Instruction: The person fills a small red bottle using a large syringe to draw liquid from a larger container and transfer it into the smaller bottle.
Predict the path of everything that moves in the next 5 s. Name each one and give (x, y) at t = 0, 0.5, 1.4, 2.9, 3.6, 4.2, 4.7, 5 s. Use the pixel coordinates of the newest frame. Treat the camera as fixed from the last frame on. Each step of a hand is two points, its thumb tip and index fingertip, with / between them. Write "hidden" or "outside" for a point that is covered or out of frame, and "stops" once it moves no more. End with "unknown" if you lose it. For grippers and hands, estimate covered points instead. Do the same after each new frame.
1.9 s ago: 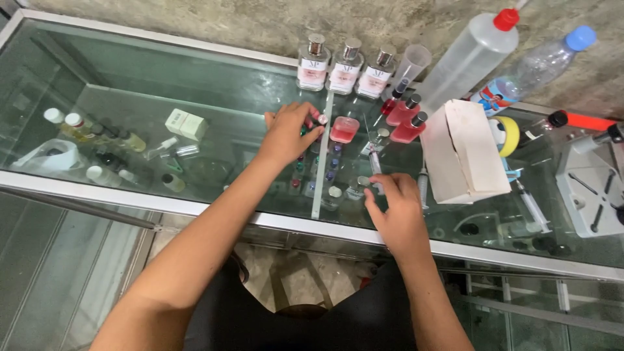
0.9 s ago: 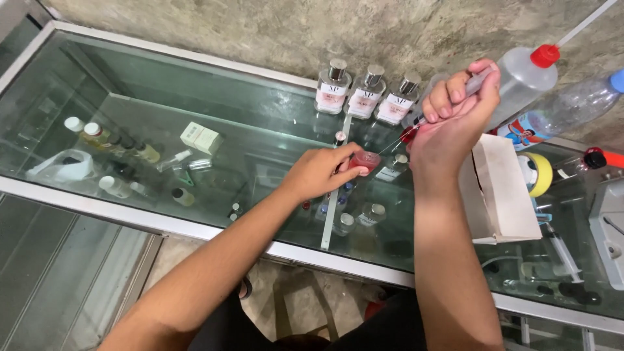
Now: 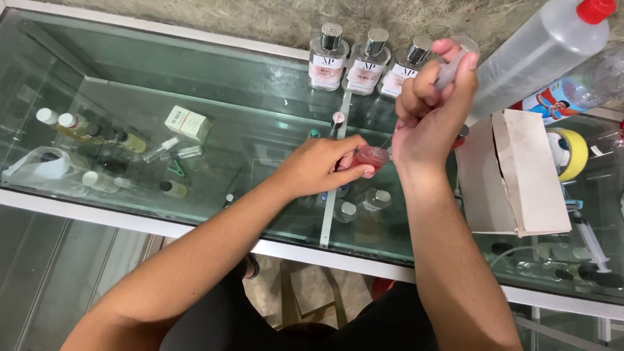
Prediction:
clear plastic syringe with needle: (434, 91) (442, 91) (432, 110) (445, 113) (427, 115) (417, 106) (427, 102) (438, 106)
small open bottle of red liquid: (370, 159) (369, 164) (368, 170) (371, 174) (372, 173) (370, 176) stops
left hand: (369, 171)/(358, 160) (369, 177)/(358, 164) (370, 181)/(356, 166) (369, 186)/(356, 173) (370, 185)/(357, 171) (367, 187)/(355, 175) (366, 189)/(364, 177) (367, 190)/(362, 178)
right hand: (473, 59)/(435, 55) (495, 57)/(440, 104) (472, 74)/(451, 100) (532, 76)/(455, 135) (460, 80)/(446, 113) (437, 77)/(423, 82) (456, 78)/(431, 75) (485, 76)/(434, 113)

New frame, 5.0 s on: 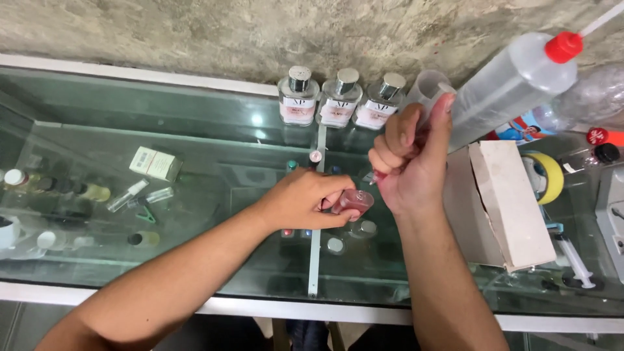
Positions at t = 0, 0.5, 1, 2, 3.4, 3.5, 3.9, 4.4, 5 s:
clear plastic syringe with needle: (411, 133) (411, 137) (421, 155) (448, 156) (427, 161) (422, 157) (404, 140) (398, 137) (410, 139)
right hand: (453, 102)/(408, 139) (447, 93)/(412, 63) (487, 94)/(466, 82) (550, 121)/(459, 123) (472, 128)/(476, 114) (468, 140)/(465, 117) (436, 118)/(395, 98) (420, 117)/(394, 129) (449, 105)/(409, 143)

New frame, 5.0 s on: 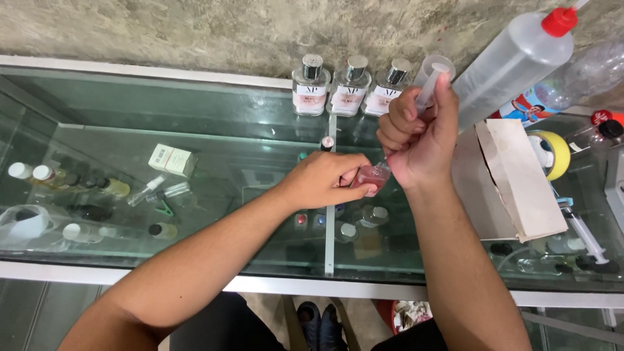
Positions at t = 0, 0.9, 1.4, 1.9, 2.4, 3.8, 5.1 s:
clear plastic syringe with needle: (414, 113) (425, 116) (437, 114) (455, 124) (458, 127) (386, 204) (409, 206)
small open bottle of red liquid: (371, 177) (372, 183) (371, 181) (371, 180) (369, 179) (363, 197) (363, 197)
left hand: (368, 190)/(362, 178) (372, 195)/(358, 186) (372, 194)/(359, 185) (371, 192)/(361, 184) (369, 190)/(361, 181) (385, 192)/(420, 199) (414, 178)/(423, 205)
right hand: (448, 78)/(414, 118) (474, 67)/(451, 70) (511, 69)/(469, 72) (532, 90)/(478, 116) (515, 82)/(491, 104) (372, 269)/(362, 262) (405, 245)/(402, 237)

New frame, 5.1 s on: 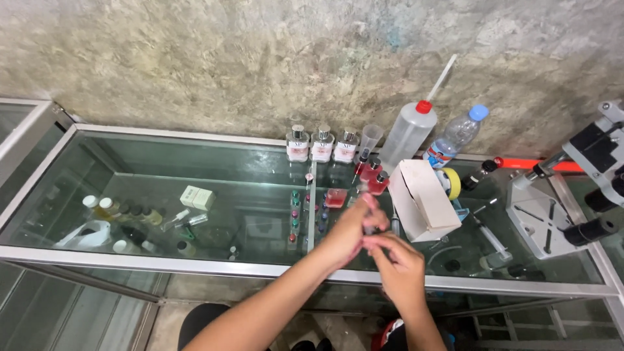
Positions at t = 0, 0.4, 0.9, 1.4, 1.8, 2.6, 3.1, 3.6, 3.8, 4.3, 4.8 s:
clear plastic syringe with needle: (368, 216) (355, 212) (348, 210) (351, 212) (359, 220) (357, 217) (359, 211) (358, 207) (359, 206) (360, 211) (361, 213)
left hand: (370, 197)/(376, 214) (350, 175)/(359, 200) (342, 171)/(353, 185) (347, 175)/(356, 197) (361, 197)/(372, 219) (357, 205)/(367, 225) (313, 210)/(306, 207) (312, 205)/(309, 208) (313, 207)/(308, 208) stops
right hand: (368, 248)/(364, 240) (361, 251)/(353, 245) (351, 249)/(346, 243) (356, 256)/(354, 247) (359, 259)/(356, 256) (359, 254)/(358, 248) (359, 228)/(351, 225) (361, 222)/(350, 222) (361, 222)/(351, 222) (363, 226)/(352, 225) (364, 228)/(353, 227)

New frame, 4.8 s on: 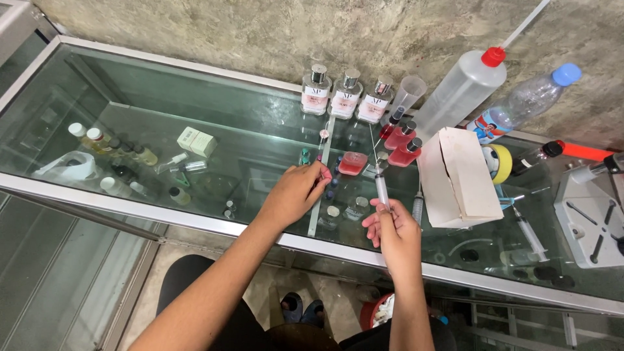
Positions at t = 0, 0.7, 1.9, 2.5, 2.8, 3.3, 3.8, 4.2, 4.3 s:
clear plastic syringe with needle: (382, 190) (413, 191) (404, 120) (390, 152) (396, 162) (395, 150) (413, 138) (427, 133) (424, 131)
small open bottle of red liquid: (352, 164) (352, 164) (347, 179) (348, 177) (347, 177) (347, 178) (354, 186) stops
left hand: (329, 181)/(326, 179) (337, 184)/(331, 158) (345, 190)/(345, 179) (359, 201)/(346, 191) (358, 205)/(347, 194) (353, 203)/(352, 188) (358, 208)/(346, 197) stops
right hand: (383, 207)/(371, 204) (414, 210)/(419, 190) (432, 97)/(410, 97) (409, 138)/(412, 156) (415, 128)/(429, 155) (427, 110)/(424, 124) (452, 96)/(442, 107) (476, 102)/(437, 70) (476, 100)/(441, 87)

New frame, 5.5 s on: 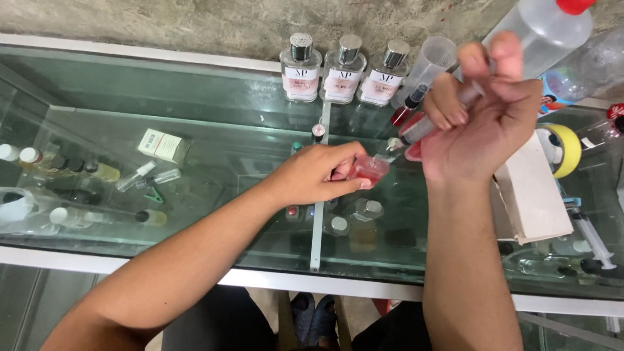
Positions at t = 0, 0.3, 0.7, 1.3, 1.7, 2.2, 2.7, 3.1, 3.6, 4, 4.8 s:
clear plastic syringe with needle: (447, 113) (404, 90) (415, 88) (432, 99) (434, 97) (465, 99) (467, 116) (471, 121) (466, 121) (440, 110) (417, 95)
right hand: (497, 77)/(490, 59) (432, 56)/(396, 44) (451, 53)/(418, 41) (490, 54)/(438, 101) (494, 47)/(432, 59) (551, 45)/(512, 49) (576, 75)/(503, 74) (556, 78)/(518, 94) (526, 77)/(526, 74) (501, 78)/(483, 34) (444, 54)/(412, 81)

